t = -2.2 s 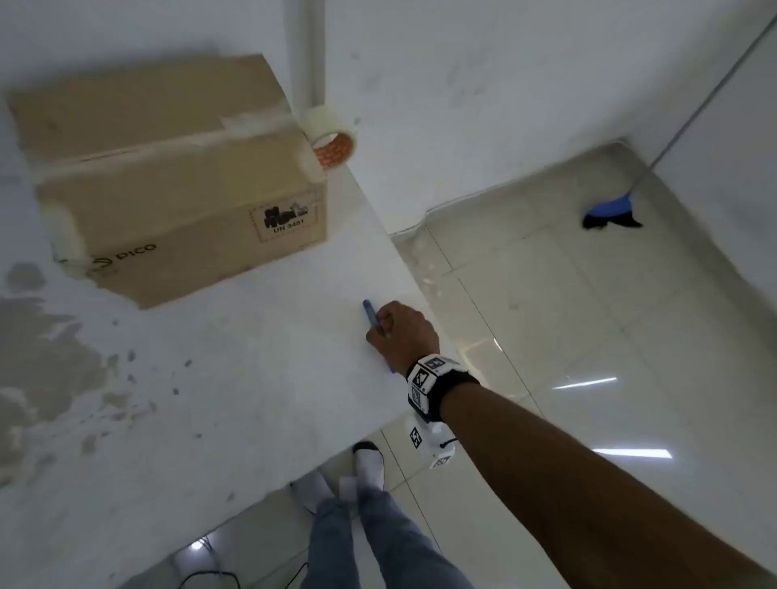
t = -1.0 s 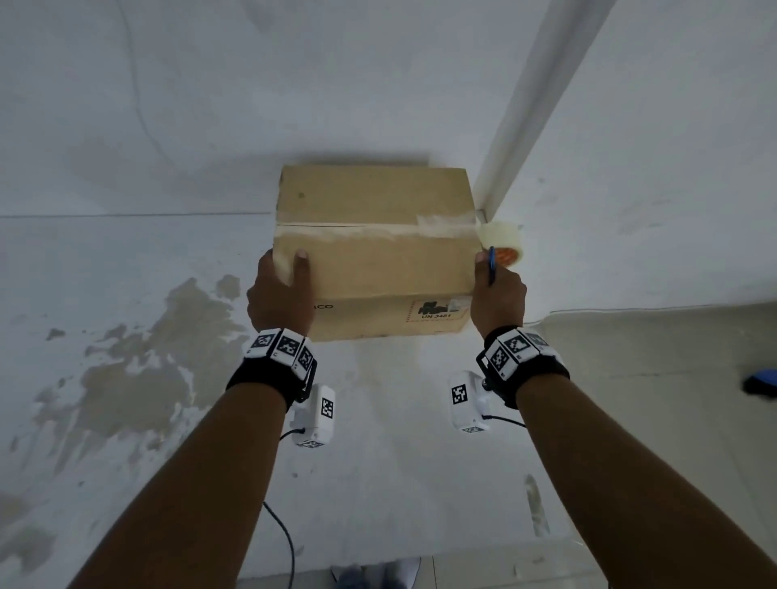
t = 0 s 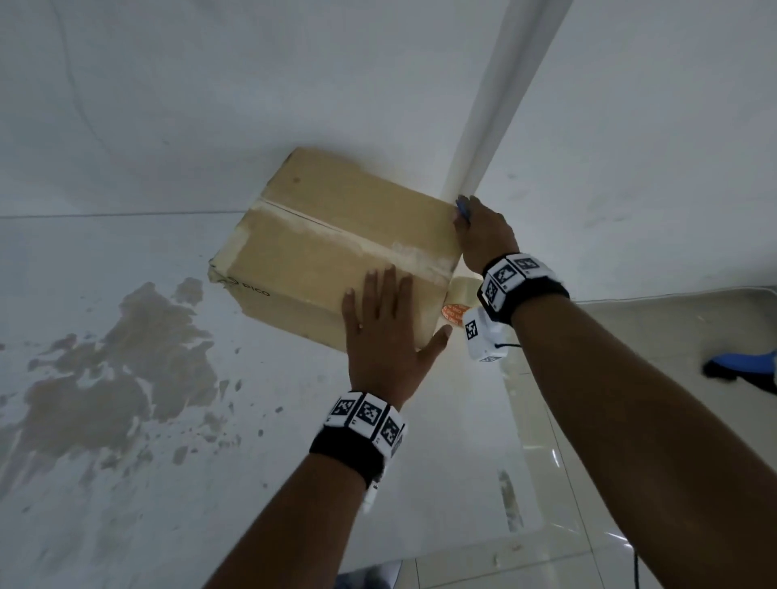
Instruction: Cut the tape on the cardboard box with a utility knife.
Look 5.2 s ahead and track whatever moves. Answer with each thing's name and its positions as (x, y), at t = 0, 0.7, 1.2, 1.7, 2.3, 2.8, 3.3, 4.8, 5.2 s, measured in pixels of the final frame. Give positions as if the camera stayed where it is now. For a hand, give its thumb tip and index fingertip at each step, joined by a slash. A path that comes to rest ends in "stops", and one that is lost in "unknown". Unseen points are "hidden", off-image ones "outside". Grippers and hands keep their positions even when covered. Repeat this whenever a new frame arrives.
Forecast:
brown cardboard box: (339, 251) (358, 269) (354, 274) stops
blue utility knife: (464, 213) (467, 323) (467, 353) (379, 394) (379, 386) (391, 345) (388, 336) (371, 392) (347, 389)
roll of clear packing tape: (460, 302) (382, 390) (344, 399) (341, 402) (341, 402) (349, 398) (344, 402) (325, 430) (322, 429)
left hand: (447, 330)/(404, 286) (323, 368)/(332, 295) (300, 330)/(312, 281) (305, 310)/(308, 280) (306, 313)/(309, 282) (338, 367)/(328, 390) (342, 365)/(367, 399) (320, 391)/(347, 428) (315, 390)/(343, 425)
right hand: (458, 211)/(460, 201) (459, 315)/(459, 314) (449, 338)/(453, 325) (376, 387)/(359, 359) (388, 393)/(365, 387) (399, 350)/(397, 354) (397, 342)/(396, 345) (368, 388)/(369, 398) (356, 394)/(334, 364)

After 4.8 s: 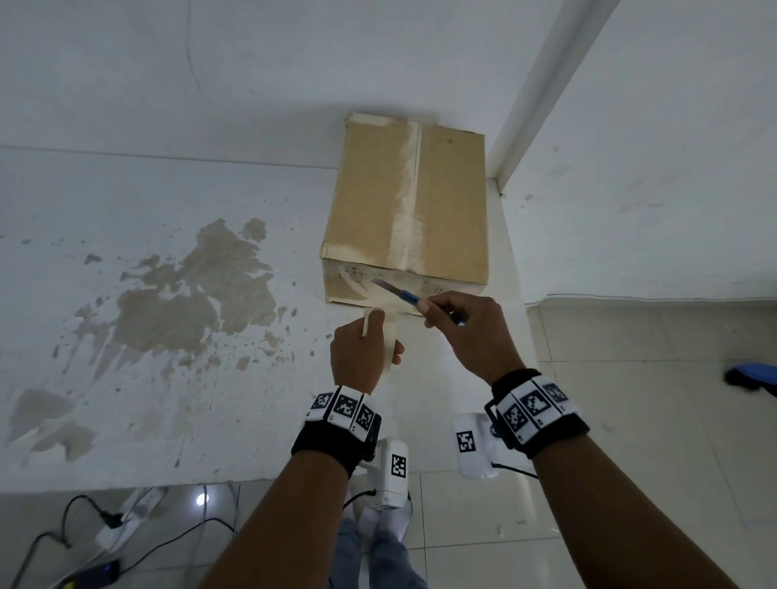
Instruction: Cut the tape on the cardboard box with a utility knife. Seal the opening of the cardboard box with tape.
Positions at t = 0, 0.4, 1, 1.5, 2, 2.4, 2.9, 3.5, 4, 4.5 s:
blue utility knife: (425, 305) (406, 299) (490, 391) (491, 402) (484, 403) stops
roll of clear packing tape: (380, 338) (379, 335) (400, 345) (406, 350) (397, 350) (391, 341) (392, 334) (387, 330) (386, 331) (384, 324)
left hand: (375, 309)/(397, 341) (372, 306)/(394, 338) (396, 320)/(423, 346) (399, 327)/(426, 353) (391, 321)/(412, 360) (384, 317)/(406, 351) (385, 309)/(408, 344) (380, 305)/(403, 342) (379, 305)/(402, 339) (377, 300)/(401, 333)
right hand: (422, 302)/(421, 313) (411, 306)/(395, 279) (492, 387)/(484, 389) (489, 372)/(487, 379) (405, 267)/(400, 239) (401, 270)/(401, 240) (399, 283)/(400, 239) (397, 274)/(401, 241) (389, 272)/(405, 239) (387, 273)/(403, 243)

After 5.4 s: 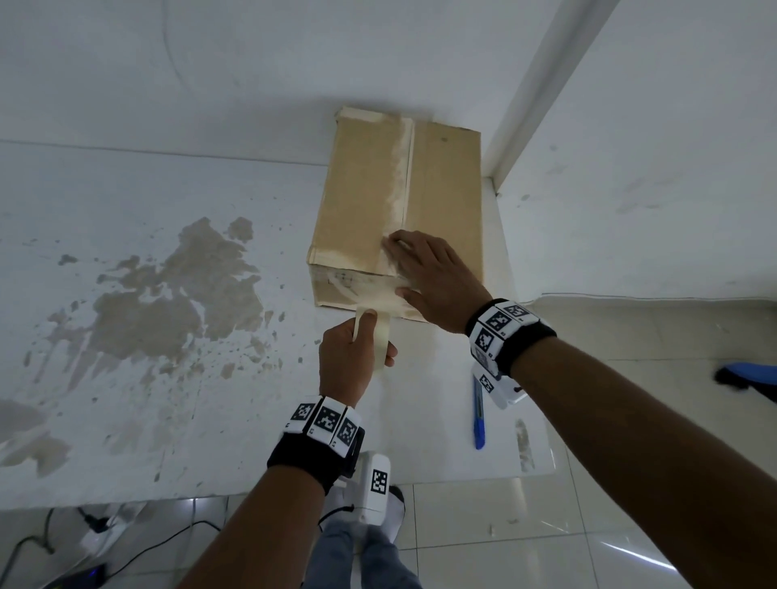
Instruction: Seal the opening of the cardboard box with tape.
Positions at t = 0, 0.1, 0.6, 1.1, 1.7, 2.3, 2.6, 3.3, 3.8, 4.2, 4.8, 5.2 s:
left hand: (368, 310)/(392, 349) (369, 309)/(393, 348) (366, 311)/(390, 348) (364, 310)/(387, 345) (361, 308)/(386, 344) (362, 304)/(387, 341) (364, 303)/(387, 337) (361, 306)/(386, 340) (360, 302)/(386, 337) stops
right hand: (400, 289)/(392, 239) (392, 290)/(388, 237) (384, 277)/(394, 233) (386, 277)/(398, 230) (388, 288)/(398, 233) (391, 286)/(395, 230) (386, 279)/(395, 231) (389, 276)/(397, 231) (385, 277)/(397, 230) (406, 296)/(396, 233) (389, 285)/(397, 235) (383, 280)/(394, 235)

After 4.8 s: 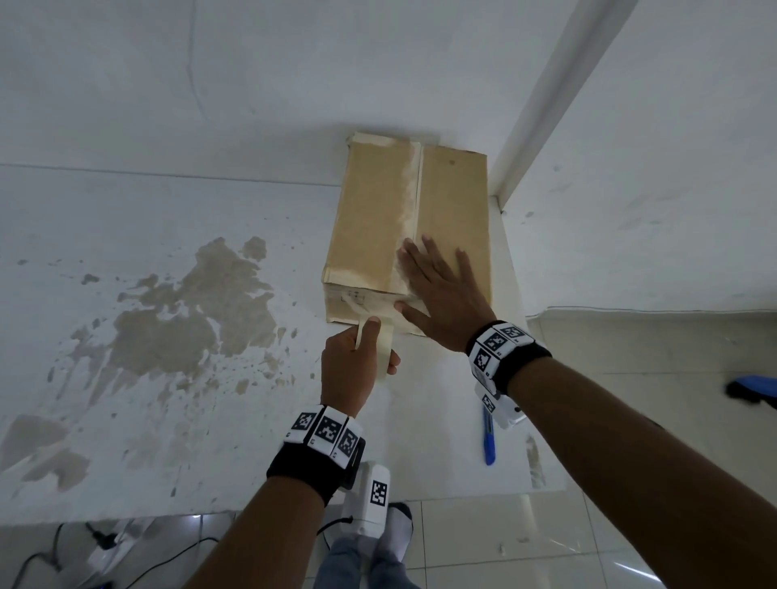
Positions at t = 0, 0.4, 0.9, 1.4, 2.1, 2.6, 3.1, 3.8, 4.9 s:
roll of clear packing tape: (378, 347) (373, 348) (378, 345) (376, 344) (396, 257) (416, 202) (422, 192) (410, 198) (403, 181)
left hand: (369, 316)/(396, 354) (367, 317)/(392, 353) (371, 314)/(395, 348) (369, 316)/(392, 352) (386, 223)/(411, 268) (408, 177)/(433, 213) (421, 158)/(439, 195) (402, 158)/(412, 213) (395, 133)/(425, 169)
right hand: (399, 302)/(406, 253) (394, 297)/(404, 254) (400, 291)/(404, 251) (400, 298)/(405, 258) (442, 183)/(411, 202) (421, 146)/(422, 151) (437, 125)/(440, 134) (408, 109)/(426, 120) (398, 128)/(409, 143)

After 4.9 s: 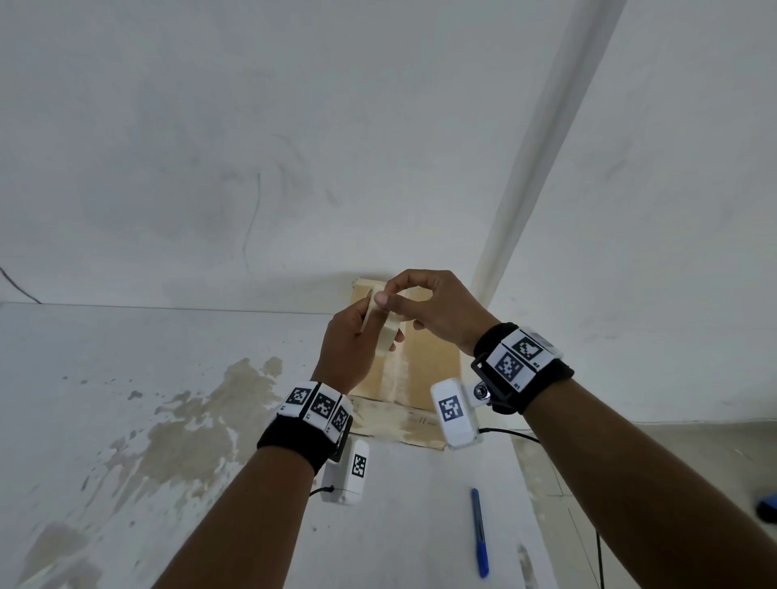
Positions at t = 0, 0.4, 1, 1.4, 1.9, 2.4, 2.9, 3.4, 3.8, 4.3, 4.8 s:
left hand: (379, 294)/(399, 312) (373, 298)/(388, 315) (373, 290)/(388, 313) (382, 298)/(395, 324) (390, 300)/(392, 337) (378, 304)/(381, 331) (383, 295)/(374, 331) (351, 280)/(354, 306) (346, 294)/(365, 317) unknown
right hand: (379, 293)/(388, 298) (372, 303)/(413, 282) (378, 289)/(378, 293) (389, 279)/(387, 287) (398, 280)/(408, 295) (402, 276)/(395, 290) (398, 268)/(429, 292) (408, 265)/(403, 283) (402, 294)/(399, 300) unknown

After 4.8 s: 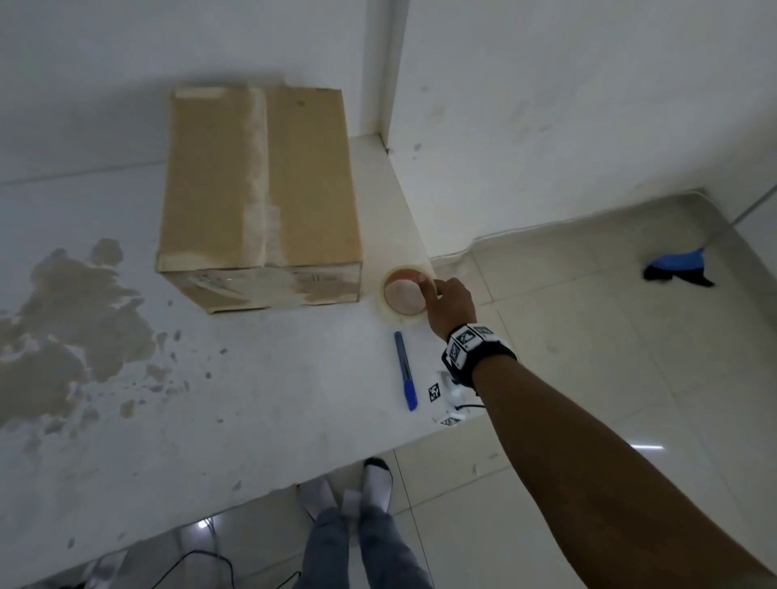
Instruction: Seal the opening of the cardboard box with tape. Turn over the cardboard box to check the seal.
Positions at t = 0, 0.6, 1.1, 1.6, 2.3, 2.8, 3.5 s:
brown cardboard box: (260, 198) (260, 198) (262, 194) (213, 187) (232, 187) (215, 188) (228, 177)

